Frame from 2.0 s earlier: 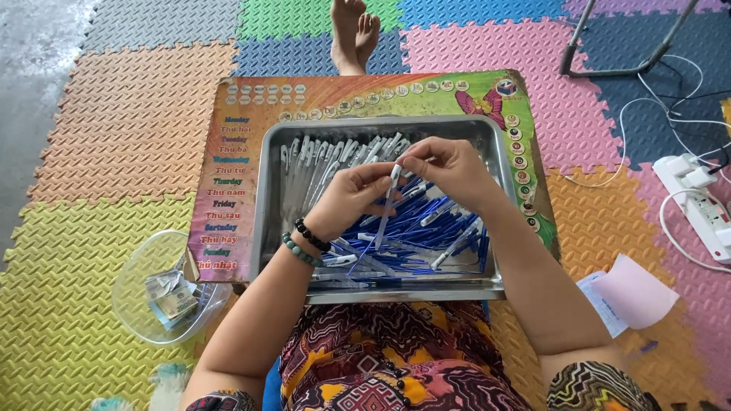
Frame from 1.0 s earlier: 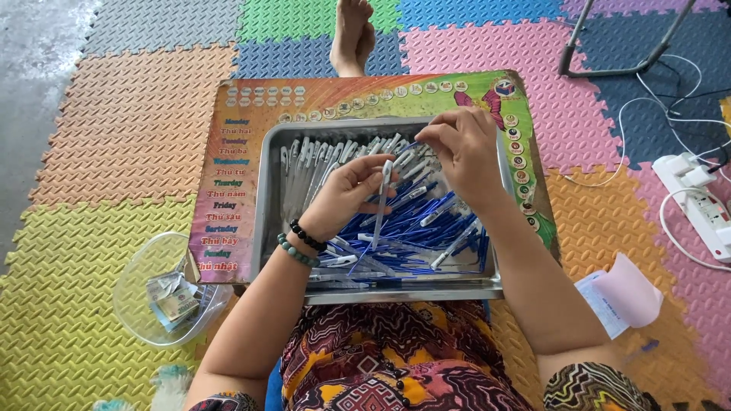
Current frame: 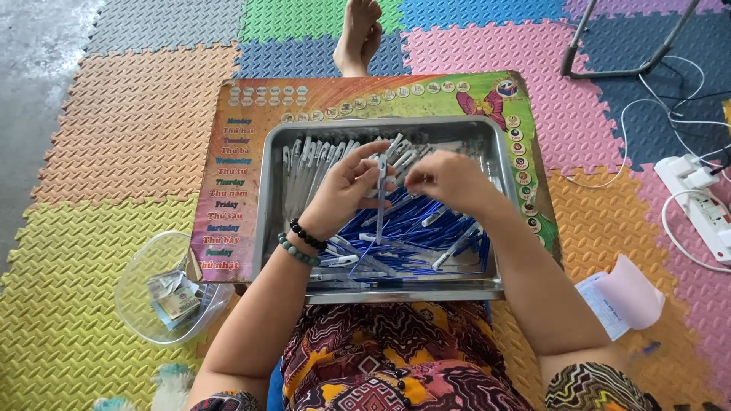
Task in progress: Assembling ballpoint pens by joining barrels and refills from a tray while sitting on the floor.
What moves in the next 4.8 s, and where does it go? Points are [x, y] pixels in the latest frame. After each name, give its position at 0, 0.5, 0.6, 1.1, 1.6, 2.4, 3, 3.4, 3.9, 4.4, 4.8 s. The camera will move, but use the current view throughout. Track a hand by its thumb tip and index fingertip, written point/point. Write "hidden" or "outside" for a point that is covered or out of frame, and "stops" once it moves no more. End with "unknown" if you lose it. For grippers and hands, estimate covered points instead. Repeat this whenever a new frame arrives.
clear pen barrel with white clip: [382, 196] [382, 196] [382, 196] [381, 198] [379, 197] [386, 207] [389, 207] [390, 209] [387, 208] [386, 203] [189, 182]
short blue pen plunger: hidden hidden hidden hidden [399, 200] [405, 162] [409, 159] [407, 162] [401, 168] [400, 163] hidden
left hand: [376, 170]/[384, 142] [376, 168]/[385, 147] [378, 170]/[388, 149] [378, 171]/[388, 153] [377, 169]/[387, 152] [389, 184]/[397, 166] [394, 187]/[402, 171] [395, 189]/[403, 172] [392, 183]/[401, 170] [390, 181]/[398, 167] [191, 186]/[188, 168]
right hand: [409, 191]/[411, 188] [419, 210]/[420, 209] [419, 211]/[421, 209] [416, 210]/[419, 207] [404, 201]/[408, 200] [410, 173]/[397, 150] [410, 152]/[412, 139] [411, 155]/[408, 146] [404, 164]/[399, 160] [405, 159]/[406, 152] [439, 177]/[442, 180]

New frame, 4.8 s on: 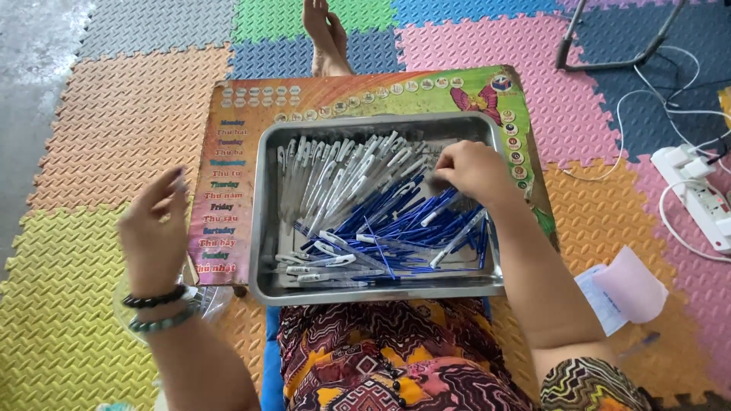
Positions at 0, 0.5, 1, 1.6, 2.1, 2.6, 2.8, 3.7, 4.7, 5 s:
clear pen barrel with white clip: [439, 210] [435, 216] [421, 193] [409, 198] [369, 162] [392, 168] [375, 178] [378, 193] stops
clear pen barrel with white clip: [456, 241] [456, 241] [456, 241] [424, 195] [378, 158] hidden hidden hidden hidden hidden
small bunch of clear pen barrels: [340, 247] [340, 247] [344, 245] [359, 245] [353, 163] [339, 143] stops
left hand: [183, 189]/[180, 171] [225, 203]/[217, 179] [349, 282]/[377, 241] [359, 254]/[362, 237] [346, 180]/[344, 165] [391, 176]/[379, 127] [379, 181]/[378, 158] [383, 197]/[384, 165] stops
right hand: [433, 174]/[436, 177] [445, 222]/[433, 215] [439, 201]/[423, 191] [436, 201]/[435, 199] [384, 148]/[380, 136] [399, 150]/[399, 134] [453, 193]/[455, 190] [421, 164]/[412, 160] [386, 144]/[397, 140] [389, 145]/[399, 142]

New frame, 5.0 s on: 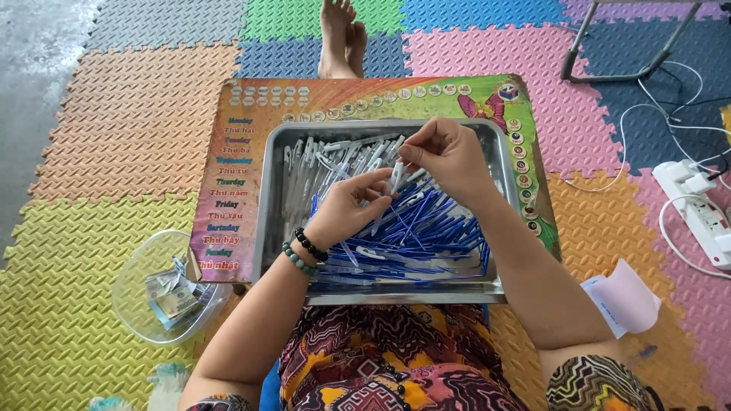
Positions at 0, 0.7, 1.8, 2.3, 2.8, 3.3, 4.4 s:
clear pen barrel with white clip: [391, 193] [368, 181] [381, 194] [380, 196] [380, 197] stops
thin blue ink refill: hidden [387, 217] [422, 137] [410, 151] hidden hidden hidden
short blue pen plunger: hidden hidden hidden hidden [443, 191] [449, 178] [406, 145]
left hand: [387, 203]/[394, 168] [366, 182]/[361, 138] [377, 197]/[397, 171] [376, 203]/[392, 171] [377, 198]/[382, 145] [376, 202]/[382, 148] [385, 204]/[393, 168]
right hand: [399, 148]/[409, 145] [394, 215]/[407, 211] [408, 149]/[406, 149] [402, 162]/[399, 159] [456, 199]/[446, 195] [465, 183]/[453, 173] [413, 142]/[410, 134]

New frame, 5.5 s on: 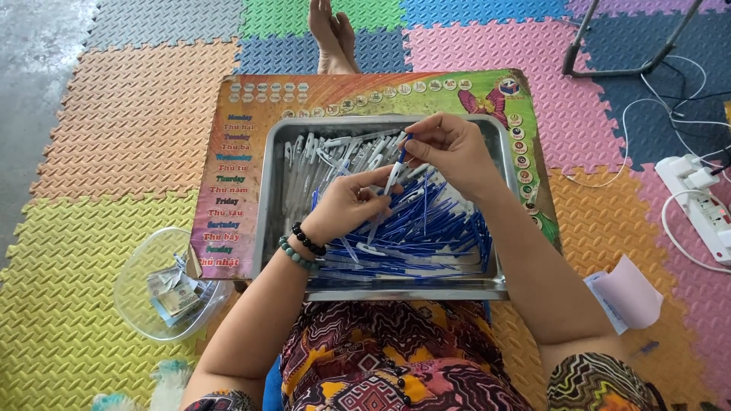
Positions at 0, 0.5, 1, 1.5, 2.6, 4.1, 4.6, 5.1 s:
clear pen barrel with white clip: [385, 199] [386, 197] [388, 195] [389, 194] [385, 195] [161, 211] hidden hidden
left hand: [385, 202]/[396, 166] [387, 200]/[397, 166] [390, 199]/[397, 163] [390, 196]/[397, 163] [387, 197]/[396, 168] [175, 213]/[154, 200] [311, 228]/[310, 211] [307, 214]/[311, 206]
right hand: [407, 143]/[409, 132] [410, 142]/[412, 132] [412, 139]/[412, 128] [405, 144]/[405, 134] [401, 154]/[406, 155] unknown

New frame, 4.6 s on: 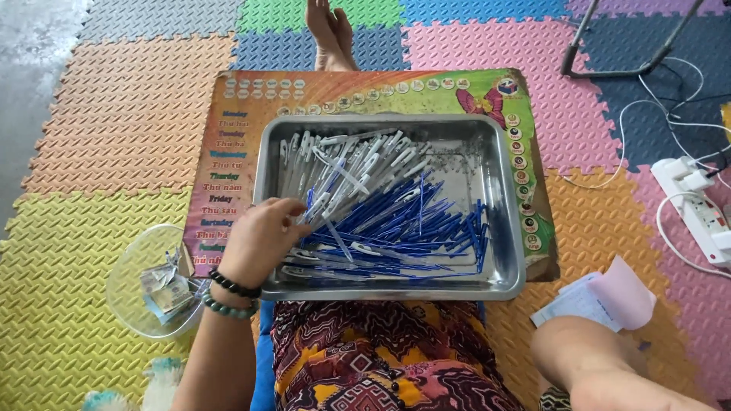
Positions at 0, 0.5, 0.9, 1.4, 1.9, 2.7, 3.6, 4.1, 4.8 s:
clear pen barrel with white clip: [376, 251] [376, 251] [376, 251] [389, 229] [383, 179] [382, 193] [383, 197] [382, 195] [374, 195]
left hand: [306, 228]/[305, 212] [301, 214]/[306, 206] [346, 243]/[328, 229] [342, 221]/[335, 207] [388, 170]/[392, 158] [381, 187]/[383, 155] [383, 194]/[389, 159] [382, 194]/[390, 159] [374, 186]/[374, 142]

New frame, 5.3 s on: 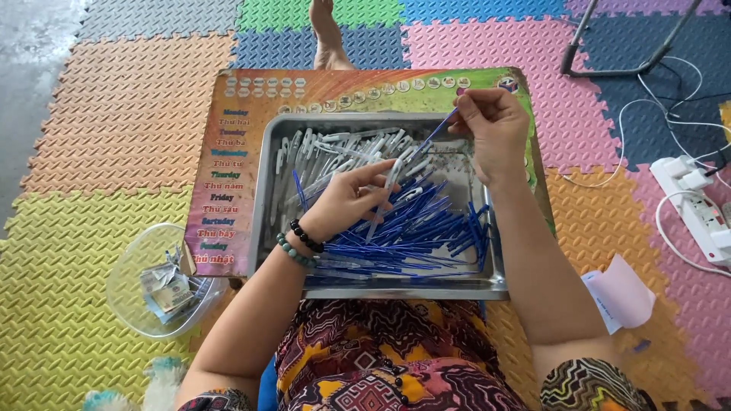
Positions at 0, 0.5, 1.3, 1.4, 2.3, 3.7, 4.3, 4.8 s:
clear pen barrel with white clip: [385, 198] [386, 199] [374, 181] [376, 181] [392, 204] [379, 241] [372, 240] [373, 238]
thin blue ink refill: [435, 132] [421, 146] hidden hidden hidden hidden hidden hidden
short blue pen plunger: hidden hidden hidden hidden [413, 146] [390, 198] [378, 202] hidden
left hand: [384, 194]/[393, 159] [387, 198]/[398, 163] [375, 177]/[377, 139] [377, 177]/[377, 139] [393, 204]/[400, 167] [378, 241]/[383, 217] [369, 240]/[373, 218] [371, 240]/[375, 220]
right hand: [458, 97]/[467, 96] [436, 113]/[446, 111] [397, 231]/[396, 224] [398, 229]/[396, 222] [413, 135]/[418, 124] [389, 195]/[394, 181] [377, 195]/[380, 190] [380, 203]/[385, 203]

